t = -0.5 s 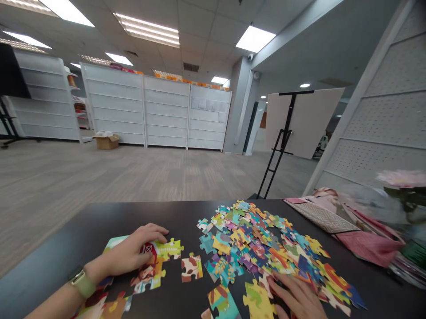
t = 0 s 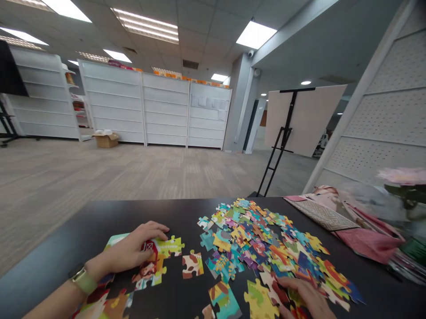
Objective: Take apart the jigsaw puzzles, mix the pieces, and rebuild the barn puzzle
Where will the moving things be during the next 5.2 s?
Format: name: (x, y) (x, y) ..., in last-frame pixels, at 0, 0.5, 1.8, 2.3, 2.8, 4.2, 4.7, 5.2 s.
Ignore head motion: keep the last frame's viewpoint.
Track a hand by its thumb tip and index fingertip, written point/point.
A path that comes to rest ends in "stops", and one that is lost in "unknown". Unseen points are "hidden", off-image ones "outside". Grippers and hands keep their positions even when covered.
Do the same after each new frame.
lime green puzzle piece: hidden hidden (250, 255) (172, 233) (182, 240) (186, 248) (175, 251) (175, 251)
left hand: (145, 253)/(166, 242) (144, 255)/(166, 243) (146, 252)/(168, 231) (147, 256)/(169, 215) (147, 256)/(170, 226) (170, 271)/(189, 257) (174, 264)/(188, 260) (163, 272)/(185, 263)

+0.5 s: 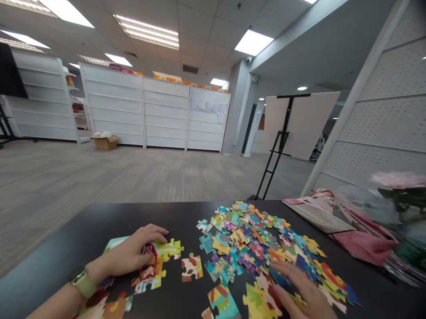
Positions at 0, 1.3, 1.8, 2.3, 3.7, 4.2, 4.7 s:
lime green puzzle piece: hidden (248, 257) (171, 236) (181, 243) (185, 251) (174, 254) (174, 254)
left hand: (143, 258)/(165, 246) (145, 255)/(167, 233) (146, 259)/(168, 218) (146, 259)/(169, 228) (170, 274)/(188, 259) (173, 267)/(187, 262) (162, 274)/(184, 265)
right hand: (274, 283)/(267, 266) (251, 255)/(248, 244) (167, 229)/(171, 224) (183, 234)/(180, 234) (204, 271)/(197, 240) (226, 219)/(218, 217) (220, 229)/(215, 216)

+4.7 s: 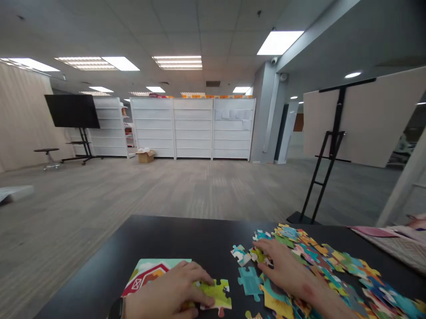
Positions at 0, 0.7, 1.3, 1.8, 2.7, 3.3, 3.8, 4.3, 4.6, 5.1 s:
green puzzle piece with a white sheep: (258, 255) (217, 284) stops
puzzle piece with a green tree: hidden hidden hidden hidden (287, 232) (292, 240) (290, 231) (235, 286) (251, 273) (218, 247)
left hand: outside/(221, 314) (189, 311)/(196, 301) (187, 309)/(198, 294) (186, 305)/(198, 293) (185, 304)/(198, 292) (185, 309)/(197, 294) (185, 312)/(199, 293) (180, 301)/(194, 269) (161, 310)/(164, 265) (160, 314)/(163, 268)
right hand: (263, 264)/(254, 244) (220, 298)/(217, 286) (234, 271)/(230, 254) (298, 252)/(286, 254) (281, 234)/(281, 231) (303, 246)/(295, 235) (291, 240)/(285, 229) (246, 301)/(232, 280) (262, 289)/(249, 273) (226, 260)/(221, 255)

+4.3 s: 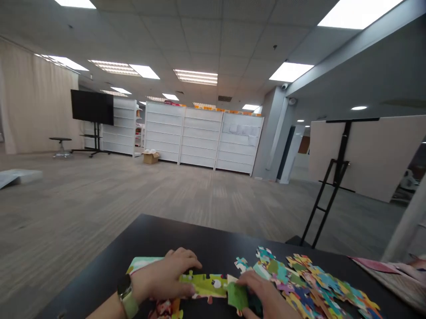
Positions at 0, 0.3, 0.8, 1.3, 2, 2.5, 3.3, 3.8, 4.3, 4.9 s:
puzzle piece with a green tree: (237, 295) (253, 285) (223, 256) (216, 261) (216, 260) (218, 249) (231, 255) stops
left hand: (190, 298)/(202, 272) (169, 306)/(172, 265) (170, 308)/(172, 267) (164, 288)/(169, 270) (163, 287)/(169, 282) (163, 291)/(168, 283) (169, 287)/(166, 278) unknown
right hand: (249, 309)/(236, 288) (264, 300)/(252, 284) (231, 268)/(226, 263) (228, 271)/(220, 259) (225, 270)/(219, 254) (225, 247)/(226, 250) (250, 239)/(251, 235) (302, 260)/(302, 256) (291, 250)/(292, 247) (284, 271)/(281, 263)

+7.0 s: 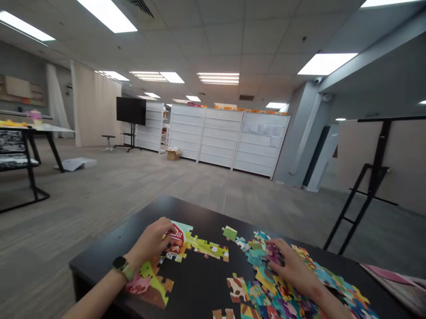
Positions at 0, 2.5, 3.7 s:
purple puzzle piece: (273, 254) (214, 272) (214, 272)
left hand: (169, 235)/(174, 239) outside/(240, 311) outside/(232, 307)
right hand: (274, 264)/(264, 246) outside outside

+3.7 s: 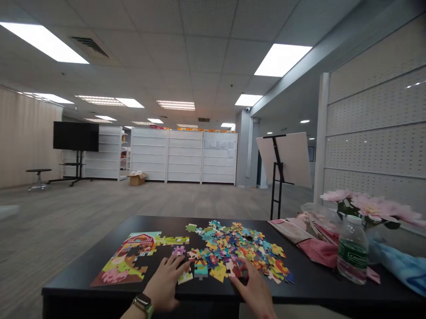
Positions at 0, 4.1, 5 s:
left hand: (176, 306)/(190, 263) (144, 257)/(144, 244) unknown
right hand: (236, 275)/(236, 261) (215, 268)/(213, 261) (212, 277)/(212, 267)

